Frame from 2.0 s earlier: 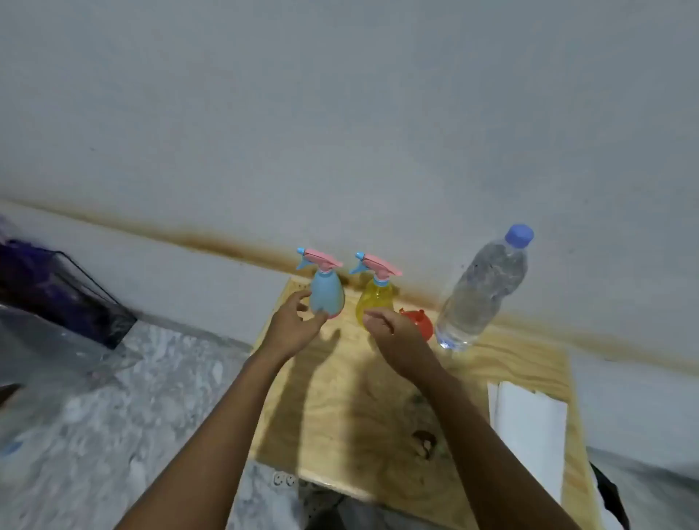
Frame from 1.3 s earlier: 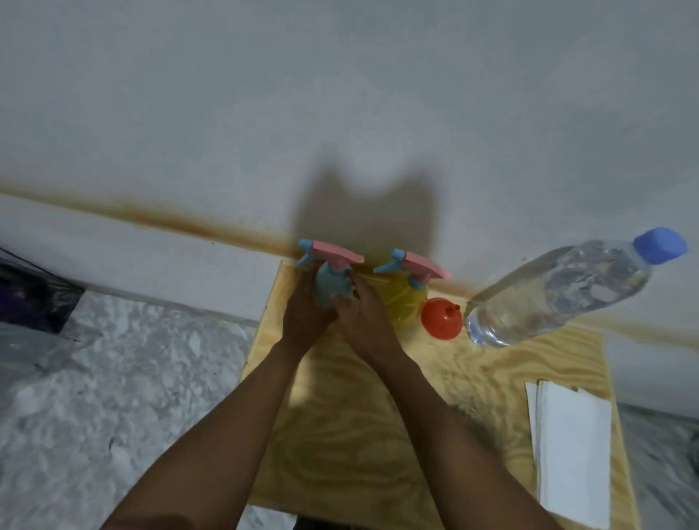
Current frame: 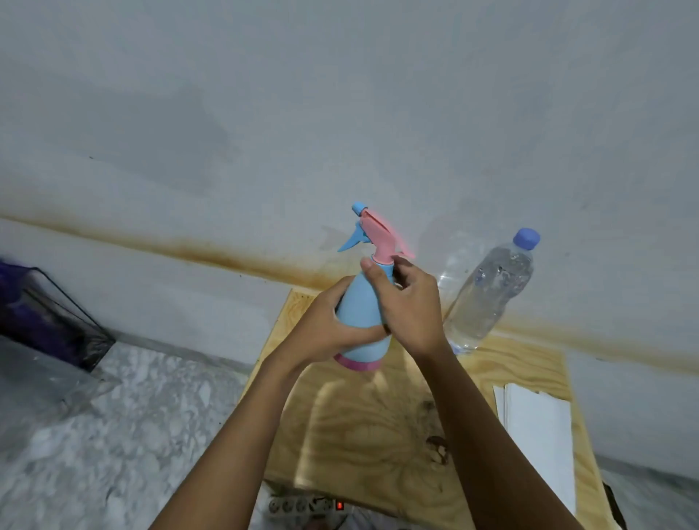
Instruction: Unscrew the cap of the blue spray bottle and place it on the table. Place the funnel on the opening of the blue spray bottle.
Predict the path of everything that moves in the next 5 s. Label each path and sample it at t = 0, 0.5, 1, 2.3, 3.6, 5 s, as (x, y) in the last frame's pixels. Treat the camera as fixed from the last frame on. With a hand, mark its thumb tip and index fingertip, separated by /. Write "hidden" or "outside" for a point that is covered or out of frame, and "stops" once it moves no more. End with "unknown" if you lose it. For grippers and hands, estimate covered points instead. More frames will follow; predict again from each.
blue spray bottle body: (363, 320) (359, 330) (358, 332) (356, 359) (376, 393) (379, 390)
pink and blue spray nozzle: (378, 233) (370, 237) (385, 246) (467, 269) (422, 380) (419, 387)
left hand: (387, 326)/(377, 285) (381, 339)/(376, 296) (385, 341)/(368, 298) (382, 383)/(348, 343) (396, 402)/(372, 373) (404, 402)/(371, 365)
right hand: (367, 259)/(367, 274) (364, 265)/(359, 262) (369, 278)/(368, 267) (468, 302)/(461, 294) (433, 389)/(439, 387) (446, 331)/(444, 326)

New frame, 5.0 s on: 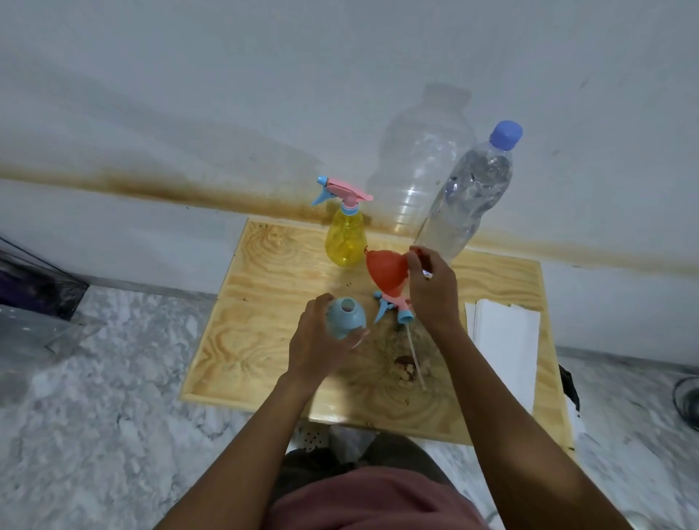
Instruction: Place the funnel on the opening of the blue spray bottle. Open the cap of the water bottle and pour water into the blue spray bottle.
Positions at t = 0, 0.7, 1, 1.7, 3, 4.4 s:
red funnel: (387, 270) (352, 289) (352, 298) stops
clear plastic water bottle: (464, 204) (464, 204) (464, 204) (464, 204) (474, 204) (510, 295)
blue bottle cap: (506, 136) (506, 136) (506, 136) (506, 136) (509, 137) (566, 234)
left hand: (367, 331)/(332, 297) (330, 276)/(332, 277) (332, 280)/(334, 293) (328, 285)/(330, 278) (494, 190)/(484, 151) (552, 278)/(518, 225)
right hand: (411, 255)/(410, 249) (387, 257)/(373, 264) (381, 290)/(372, 284) (378, 291)/(376, 285) (458, 210)/(483, 201) (585, 231)/(576, 221)

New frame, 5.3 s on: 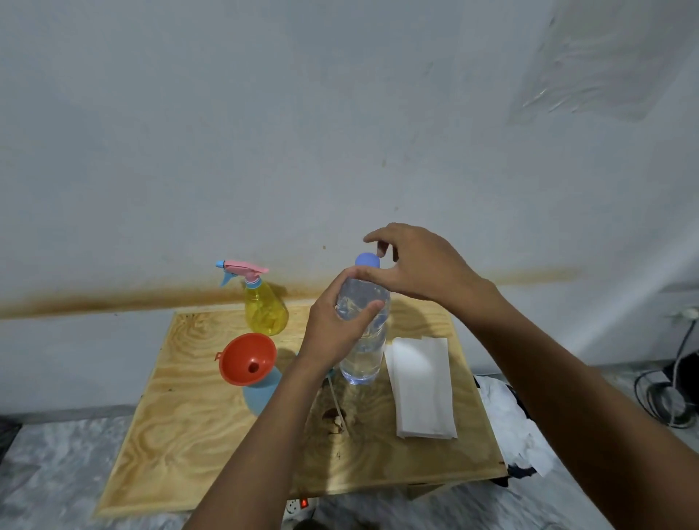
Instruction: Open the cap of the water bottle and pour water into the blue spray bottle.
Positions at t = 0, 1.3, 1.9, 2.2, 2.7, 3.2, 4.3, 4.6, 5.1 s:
clear plastic water bottle: (363, 327) (362, 324) (364, 323) (364, 321) (365, 321) (362, 314) (349, 378) (348, 402) (345, 412)
blue bottle cap: (367, 261) (371, 252) (381, 399) (375, 409) stops
left hand: (382, 299)/(364, 267) (382, 298)/(361, 267) (380, 301)/(357, 269) (382, 301)/(359, 270) (382, 301)/(359, 268) (378, 303)/(356, 271) (228, 348)/(224, 338) (222, 351)/(230, 349) (224, 350)/(232, 351)
right hand: (352, 266)/(361, 244) (373, 258)/(361, 236) (374, 402)/(379, 390) (373, 410)/(372, 399) (361, 344)/(394, 291) (341, 319)/(377, 280) (304, 343)/(310, 300) (300, 364)/(303, 326) (290, 374)/(295, 340)

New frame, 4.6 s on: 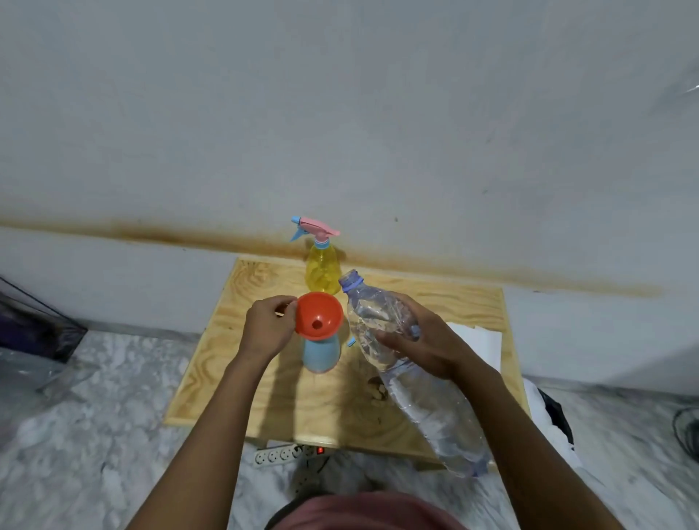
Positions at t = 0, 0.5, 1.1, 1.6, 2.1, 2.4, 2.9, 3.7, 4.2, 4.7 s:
clear plastic water bottle: (416, 377) (414, 386) (414, 389) (416, 393) (416, 392) (416, 392) (415, 392) (424, 324) (427, 259) (430, 263)
right hand: (375, 332)/(379, 295) (364, 340)/(367, 308) (363, 344)/(363, 317) (363, 347)/(364, 324) (363, 345)/(362, 319) (365, 346)/(362, 319) (366, 348)/(364, 322) (410, 294)/(414, 248) (417, 234)/(450, 211) (425, 244)/(457, 224)

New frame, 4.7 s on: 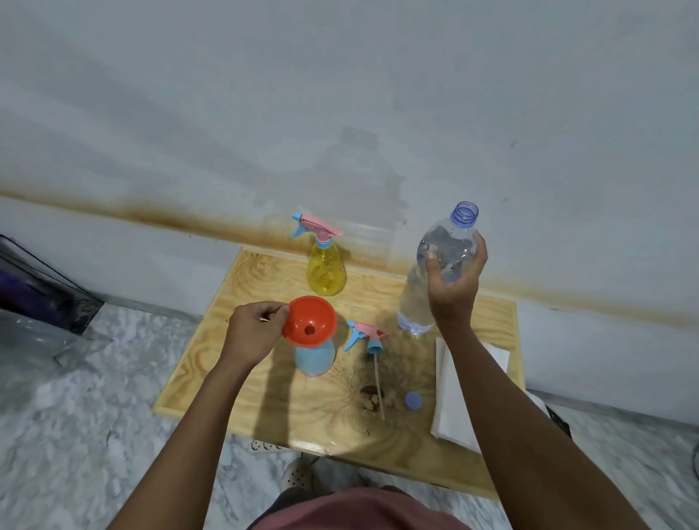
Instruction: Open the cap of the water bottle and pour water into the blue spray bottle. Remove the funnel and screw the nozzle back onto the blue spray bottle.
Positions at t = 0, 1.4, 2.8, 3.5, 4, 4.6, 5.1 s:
blue spray bottle body: (315, 360) (311, 358) (314, 349) (314, 348) (314, 347) (312, 326) (297, 322)
pink and blue spray nozzle: (366, 333) (366, 333) (366, 333) (364, 333) (378, 302) (372, 210) (317, 219)
red funnel: (309, 321) (321, 323) (361, 380) stops
left hand: (285, 309)/(294, 310) (324, 352)/(312, 329) (321, 354)/(315, 324) (321, 354)/(315, 325) (332, 362)/(312, 319) (331, 337)/(313, 295) (317, 328)/(304, 288)
right hand: (431, 254)/(469, 235) (338, 314)/(338, 308) (382, 380)/(382, 379) (369, 343)/(377, 347) (381, 311)/(385, 315) (375, 221)/(367, 204) (320, 231)/(314, 217)

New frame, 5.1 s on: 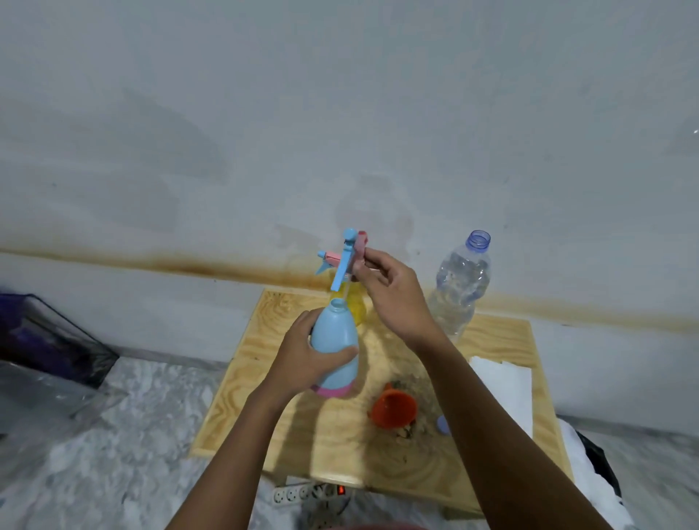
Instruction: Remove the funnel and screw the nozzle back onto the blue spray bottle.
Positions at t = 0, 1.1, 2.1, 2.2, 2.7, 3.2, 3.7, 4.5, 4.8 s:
blue spray bottle body: (334, 348) (340, 328) (342, 321) (343, 323) (349, 323) (346, 321) (324, 339) (365, 411) (361, 411)
pink and blue spray nozzle: (353, 251) (336, 246) (339, 242) (334, 247) (332, 247) (331, 245) (319, 253) (322, 347) (324, 343)
left hand: (357, 350)/(340, 315) (362, 320)/(347, 291) (365, 311)/(350, 283) (364, 310)/(352, 278) (367, 313)/(355, 289) (361, 317)/(343, 282) (326, 336)/(337, 312) (303, 390)/(270, 367) (304, 391)/(270, 368)
right hand: (355, 262)/(349, 251) (337, 277)/(338, 258) (335, 266)/(340, 256) (333, 266)/(336, 245) (335, 264)/(335, 259) (332, 266)/(341, 254) (303, 255)/(287, 261) (307, 347)/(314, 368) (309, 342)/(319, 365)

